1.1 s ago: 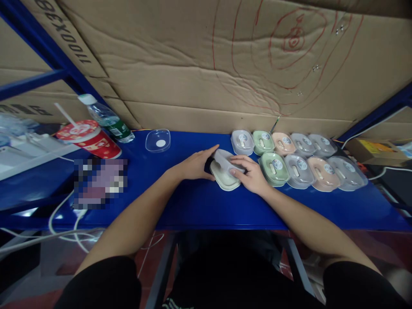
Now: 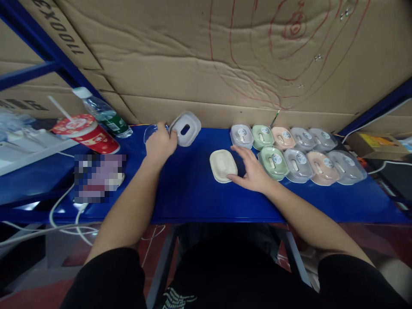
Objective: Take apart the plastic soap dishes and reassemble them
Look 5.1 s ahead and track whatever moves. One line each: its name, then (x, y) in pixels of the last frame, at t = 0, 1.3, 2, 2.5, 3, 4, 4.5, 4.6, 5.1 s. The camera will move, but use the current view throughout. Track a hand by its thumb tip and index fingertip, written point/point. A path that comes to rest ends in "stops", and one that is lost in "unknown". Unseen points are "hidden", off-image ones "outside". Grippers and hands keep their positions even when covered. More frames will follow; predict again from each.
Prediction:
grey slotted soap dish shell: (185, 129) (180, 138) (167, 134) stops
cream soap dish tray: (223, 166) (210, 144) (191, 135) (203, 137) stops
clear plastic lid: (242, 135) (242, 135) (242, 135) (243, 134) (228, 151) (149, 108) (154, 121) (154, 123) (158, 132)
grey slotted soap dish shell: (242, 137) (242, 137) (242, 137) (242, 138) (227, 154) stops
left hand: (178, 130)/(168, 126) (211, 153)/(203, 137) (198, 146)/(190, 133) (169, 128)/(155, 128) (209, 146)/(204, 132) (150, 118)/(155, 119) unknown
right hand: (228, 176)/(230, 146) (228, 183)/(220, 171) (228, 182)/(220, 168) (230, 159)/(233, 141) (226, 166)/(224, 151) (225, 173)/(224, 152) (227, 174)/(223, 159) stops

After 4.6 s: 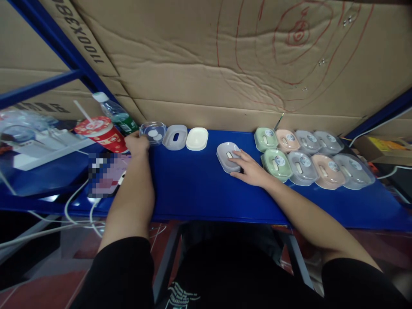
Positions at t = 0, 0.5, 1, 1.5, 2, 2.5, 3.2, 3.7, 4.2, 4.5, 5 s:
clear plastic lid: (163, 125) (166, 134) (165, 130) stops
grey slotted soap dish shell: (229, 157) (229, 157) (232, 148) (230, 151) (173, 118) (185, 136) stops
cream soap dish tray: hidden hidden (228, 161) (227, 168) (227, 159) (227, 159) (227, 159) (227, 159) (229, 152) (221, 141) (208, 136)
right hand: (230, 175)/(227, 160) (231, 174)/(227, 160) (232, 165)/(230, 150) (233, 166)/(232, 154) (230, 172)/(229, 153) (234, 174)/(229, 165) (233, 174)/(228, 166) (232, 174)/(228, 166) (233, 167)/(233, 165) (224, 155)/(223, 151) (210, 147)/(210, 143)

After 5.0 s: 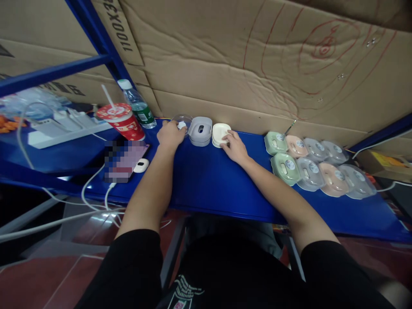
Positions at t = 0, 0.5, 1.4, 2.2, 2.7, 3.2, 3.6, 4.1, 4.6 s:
clear plastic lid: (286, 167) (286, 167) (236, 157) (250, 150) (178, 107) (184, 125) (183, 125) (200, 123) (200, 123)
green slotted soap dish shell: (286, 170) (286, 170) (234, 165) (238, 163) (238, 162) (237, 162) (235, 162) (237, 157) (242, 153)
left hand: (186, 128)/(179, 126) (184, 120)/(178, 116) (233, 163)/(233, 151) (233, 152)/(237, 143) (186, 116)/(182, 116) (171, 121)/(168, 132) (176, 124)/(169, 129) (219, 141)/(215, 130) (234, 163)/(233, 146)
right hand: (222, 145)/(222, 141) (231, 148)/(234, 133) (242, 177)/(238, 159) (259, 151)/(256, 151) (249, 159)/(249, 152) (242, 164)/(243, 153) (237, 177)/(239, 156) (238, 169)/(242, 151) (242, 161)/(248, 155)

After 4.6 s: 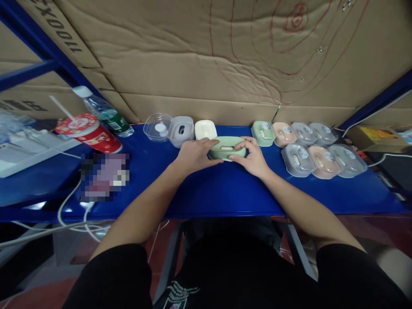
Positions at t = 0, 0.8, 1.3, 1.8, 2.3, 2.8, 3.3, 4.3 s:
green slotted soap dish shell: (227, 149) (174, 110) (177, 118) (180, 126) stops
cream soap dish tray: (228, 160) (226, 159) (226, 160) (226, 160) (226, 160) (230, 140) (226, 129) (205, 125)
left hand: (221, 161)/(217, 142) (163, 124)/(168, 125) unknown
right hand: (228, 158)/(234, 150) (225, 170)/(225, 154) (225, 171)/(225, 155) (227, 173)/(225, 153) (236, 171)/(232, 157) (233, 154)/(240, 148) (225, 160)/(228, 139) (224, 166)/(219, 148)

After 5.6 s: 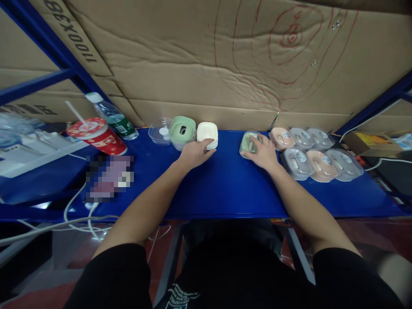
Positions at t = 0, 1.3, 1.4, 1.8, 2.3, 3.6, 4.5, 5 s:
clear plastic lid: (251, 143) (156, 119) (157, 121) (163, 130) stops
green slotted soap dish shell: (250, 147) (242, 153) (242, 153) (243, 152) (240, 151) (226, 154) (241, 151) (182, 119)
cream soap dish tray: hidden hidden hidden hidden hidden (227, 171) (227, 171) (221, 163)
left hand: (213, 151)/(212, 141) (142, 121)/(149, 116) unknown
right hand: (242, 153)/(249, 137) (242, 149)/(240, 144) (240, 150)/(239, 145) (237, 155)/(234, 153) (232, 165)/(237, 147) (231, 163)/(229, 155) (268, 135)/(238, 140) (228, 183)/(223, 162)

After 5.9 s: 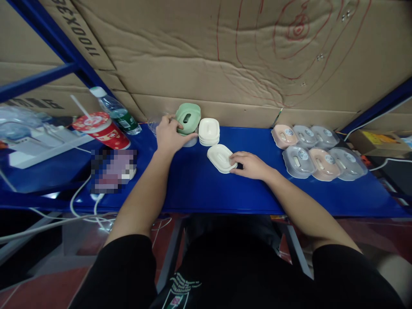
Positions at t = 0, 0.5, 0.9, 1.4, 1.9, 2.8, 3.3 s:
cream soap dish tray: (222, 159) (221, 158) (222, 159) (221, 158) (222, 158) (206, 127) (207, 127)
left hand: (194, 136)/(182, 129) (193, 137)/(181, 133) (190, 130)/(180, 130) (188, 128)/(180, 128) (189, 129)/(180, 128) (196, 131)/(187, 120) (200, 132)/(192, 122)
right hand: (231, 171)/(230, 168) (230, 171)/(230, 168) (230, 172)/(228, 166) (231, 171)/(227, 166) (230, 171)/(229, 167) (206, 139)/(209, 129) (259, 135)/(268, 124)

